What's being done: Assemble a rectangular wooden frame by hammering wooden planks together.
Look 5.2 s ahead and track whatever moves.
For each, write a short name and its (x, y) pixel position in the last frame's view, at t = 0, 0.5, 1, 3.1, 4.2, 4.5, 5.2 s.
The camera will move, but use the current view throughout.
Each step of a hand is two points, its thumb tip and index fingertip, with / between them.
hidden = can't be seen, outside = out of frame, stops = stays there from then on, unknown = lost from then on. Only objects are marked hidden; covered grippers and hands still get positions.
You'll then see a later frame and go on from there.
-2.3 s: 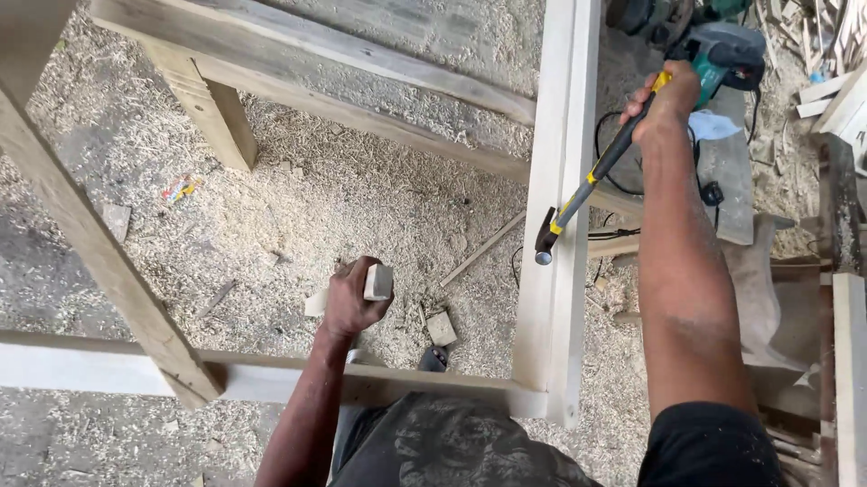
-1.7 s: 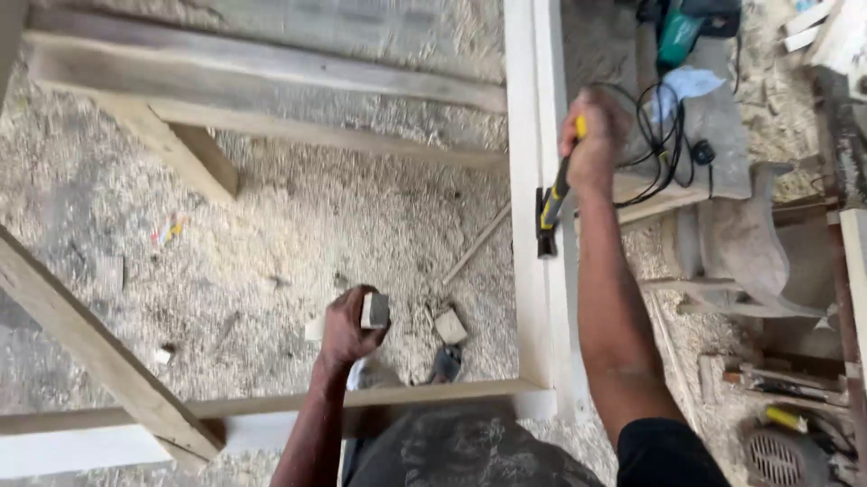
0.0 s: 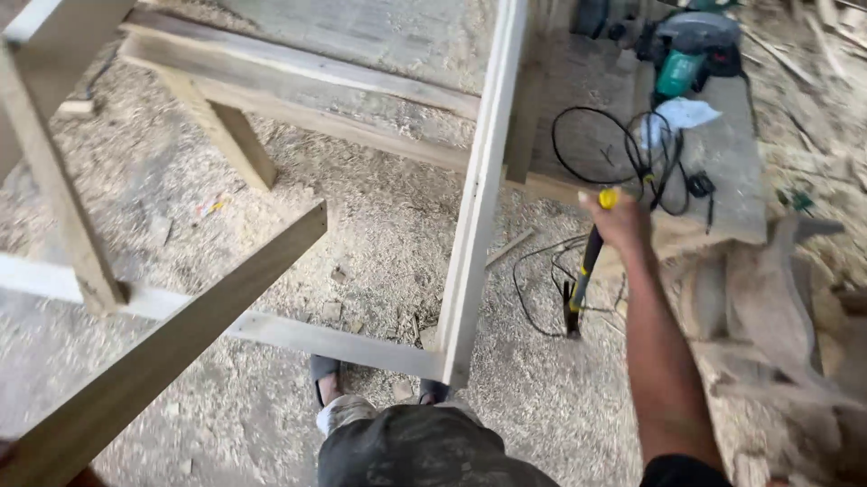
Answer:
yellow and black claw hammer: (587, 268) (579, 194) (576, 228) (576, 228) (576, 228) (576, 228) (546, 256)
short wooden plank: hidden hidden (262, 408) hidden (558, 155) (541, 168) (526, 152)
large rectangular wooden frame: (224, 321) (224, 321) (224, 321) (252, 366) (174, 373) (176, 364) (198, 341)
right hand: (590, 195)/(610, 203) (577, 210)/(562, 217) (521, 330)/(514, 344) unknown

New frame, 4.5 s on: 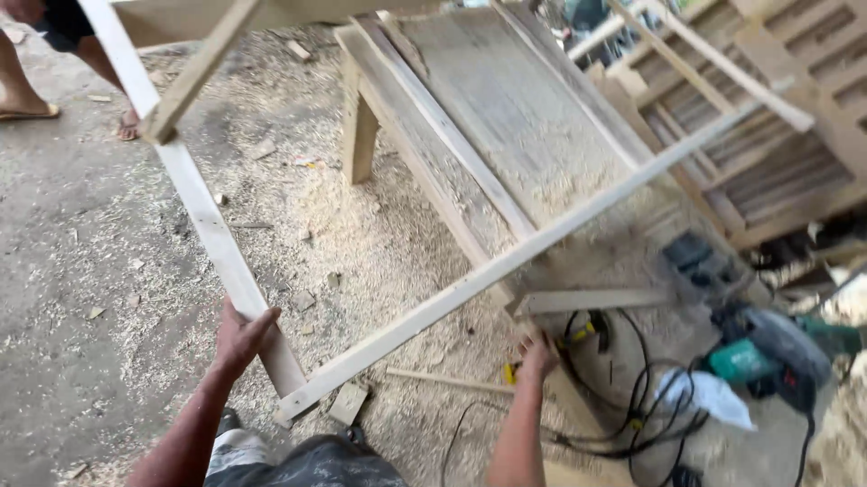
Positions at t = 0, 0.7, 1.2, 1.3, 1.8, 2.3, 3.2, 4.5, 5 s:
yellow and black claw hammer: (562, 344) (529, 352) (391, 313) (348, 301) outside outside outside outside outside
short wooden plank: (596, 299) (592, 276) (592, 276) (592, 276) (592, 276) hidden hidden hidden hidden
large rectangular wooden frame: (201, 210) (230, 210) (193, 191) (177, 177) (177, 177) (177, 177) (207, 91) (149, 50) outside
left hand: (276, 309)/(237, 292) (288, 302)/(259, 290) (216, 384)/(222, 387) (174, 370)/(179, 376) (126, 271)/(152, 276) (42, 112)/(93, 112) outside/(167, 11) (138, 3)/(158, 4) outside

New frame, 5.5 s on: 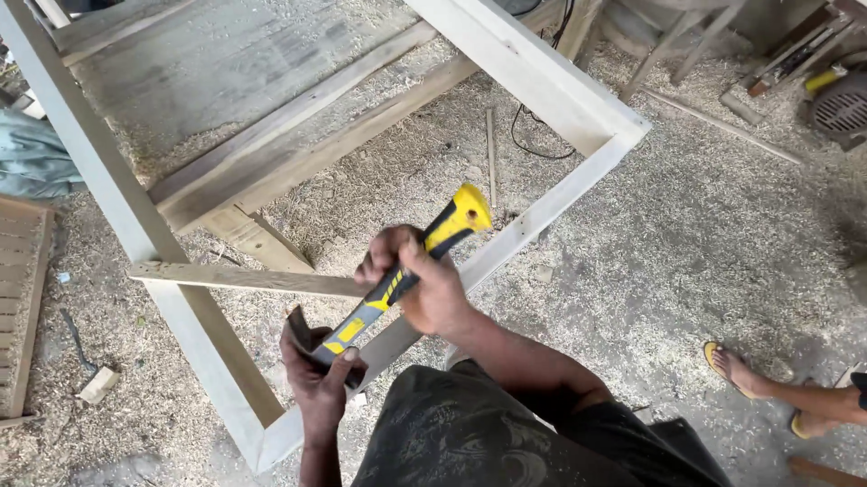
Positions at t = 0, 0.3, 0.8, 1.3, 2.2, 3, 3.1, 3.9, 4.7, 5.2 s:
yellow and black claw hammer: (386, 291) (360, 285) (338, 283) (436, 313) hidden hidden hidden (253, 367) (123, 349) (110, 272)
large rectangular wooden frame: (474, 271) (474, 271) (352, 416) (360, 457) (376, 473) (378, 458) (384, 453) outside outside outside
left hand: (348, 351)/(287, 316) (328, 336)/(283, 309) (190, 439)/(124, 466) outside outside outside outside outside outside outside
right hand: (417, 247)/(403, 247) (421, 262)/(432, 200) (356, 312)/(364, 298) (434, 323)/(444, 321) (388, 361)/(397, 358) unknown

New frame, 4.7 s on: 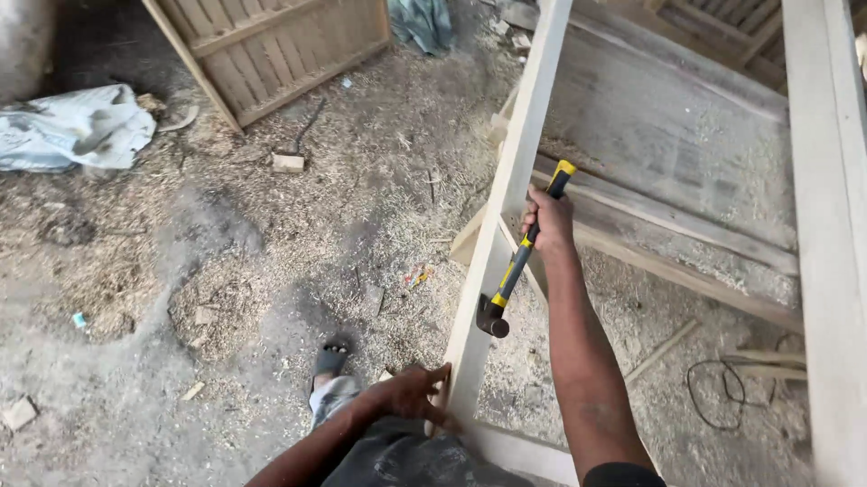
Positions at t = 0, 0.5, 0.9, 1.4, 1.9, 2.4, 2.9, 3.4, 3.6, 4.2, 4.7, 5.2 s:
yellow and black claw hammer: (524, 250) (557, 194) (574, 215) (577, 228) (620, 262) (608, 297) outside outside outside outside outside outside
large rectangular wooden frame: (512, 189) outside stops
narrow wooden brace plank: (532, 277) (532, 277) (532, 277) (532, 277) (532, 277) (532, 277) (532, 277) (532, 277) (532, 277) (595, 373) (595, 393) (590, 402)
left hand: (447, 426)/(448, 365) (426, 402)/(442, 371) (452, 293)/(446, 257) (515, 229)/(529, 234) (504, 296)/(519, 271) (431, 303)/(446, 277) (437, 330)/(454, 314) (507, 449)/(529, 432) outside/(628, 476) (626, 439)/(640, 431) (624, 450)/(636, 450) (623, 460)/(630, 458)
right hand: (531, 187)/(539, 197) (588, 144)/(596, 154) (616, 180)/(622, 189) (612, 185)/(617, 195) (670, 194)/(674, 204) (654, 239)/(659, 245) outside outside outside outside outside outside

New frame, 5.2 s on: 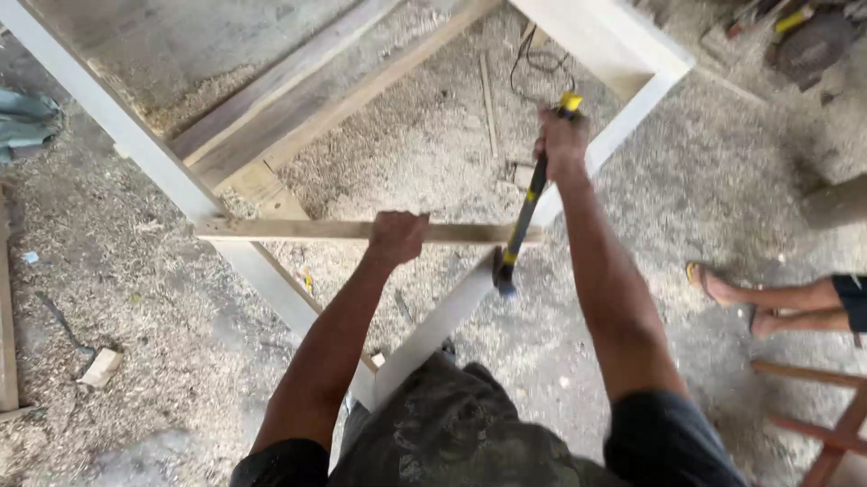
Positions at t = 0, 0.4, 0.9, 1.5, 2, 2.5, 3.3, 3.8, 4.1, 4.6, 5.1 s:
yellow and black claw hammer: (532, 196) (563, 210) (538, 216) (530, 224) (533, 222) (555, 187) (551, 191) (552, 200) (539, 197) (670, 413) (671, 414)
narrow wooden brace plank: (368, 231) (366, 225) (373, 228) (372, 231) (372, 216) (370, 228) (381, 219) (379, 227) (365, 226) (368, 219) (380, 234)
right hand: (548, 113)/(551, 119) (589, 123)/(596, 137) (551, 135)/(554, 143) (579, 103)/(578, 123) (555, 134)/(564, 142) (571, 105)/(576, 115) (567, 99)/(577, 107) (577, 119)/(586, 122) (563, 104)/(572, 122) (788, 385)/(765, 417) (754, 382)/(758, 392)

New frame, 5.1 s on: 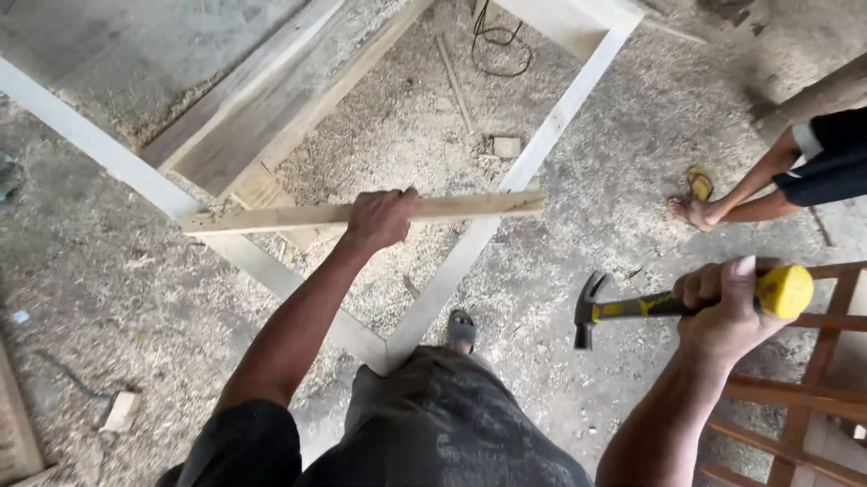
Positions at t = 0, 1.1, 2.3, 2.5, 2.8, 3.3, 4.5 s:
yellow and black claw hammer: (671, 304) (528, 136) (566, 204) (615, 182) (628, 150) (541, 116) (543, 124)
narrow wooden brace plank: (363, 214) (346, 227) (352, 230) (346, 217) (350, 204) (360, 207) (339, 193)
left hand: (398, 209)/(411, 192) (409, 220)/(414, 219) (412, 215)/(414, 203) (480, 209)/(479, 166) (490, 171)/(499, 164) (441, 181)/(432, 176) (435, 170)/(425, 166)
right hand: (741, 254)/(747, 262) (513, 38)/(523, 54) (588, 141)/(599, 153) (707, 117)/(690, 128) (709, 69)/(691, 101) (518, 13)/(530, 22) (564, 44)/(572, 54)

